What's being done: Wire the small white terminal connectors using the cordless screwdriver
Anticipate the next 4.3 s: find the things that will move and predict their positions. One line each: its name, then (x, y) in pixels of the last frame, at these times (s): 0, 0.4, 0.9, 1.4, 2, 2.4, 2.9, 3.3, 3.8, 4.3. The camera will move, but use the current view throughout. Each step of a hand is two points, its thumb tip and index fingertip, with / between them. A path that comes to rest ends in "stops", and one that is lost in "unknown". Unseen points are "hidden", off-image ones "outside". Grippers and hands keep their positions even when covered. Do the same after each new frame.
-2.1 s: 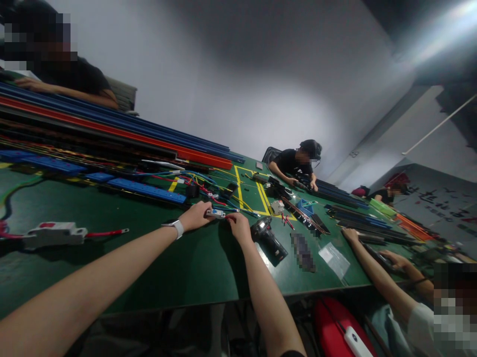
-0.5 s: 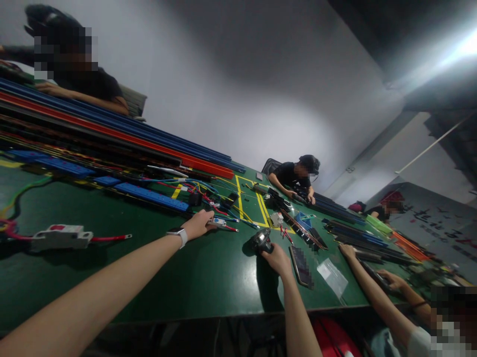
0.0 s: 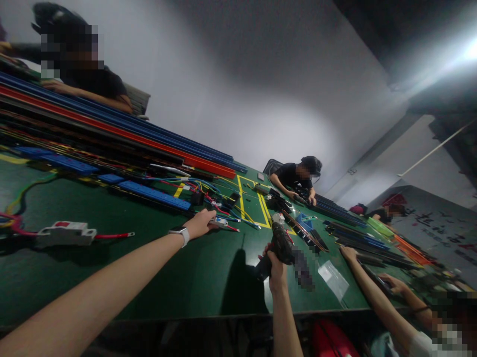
black cordless screwdriver: (277, 248) (260, 237) (249, 226) (248, 225) (254, 235) (249, 255) (244, 259) stops
right hand: (267, 249)/(268, 245) (251, 237)/(251, 231) (242, 230)/(241, 228) (241, 229)/(241, 227) (242, 238)/(244, 231) (236, 262)/(235, 256) (230, 266)/(230, 263) stops

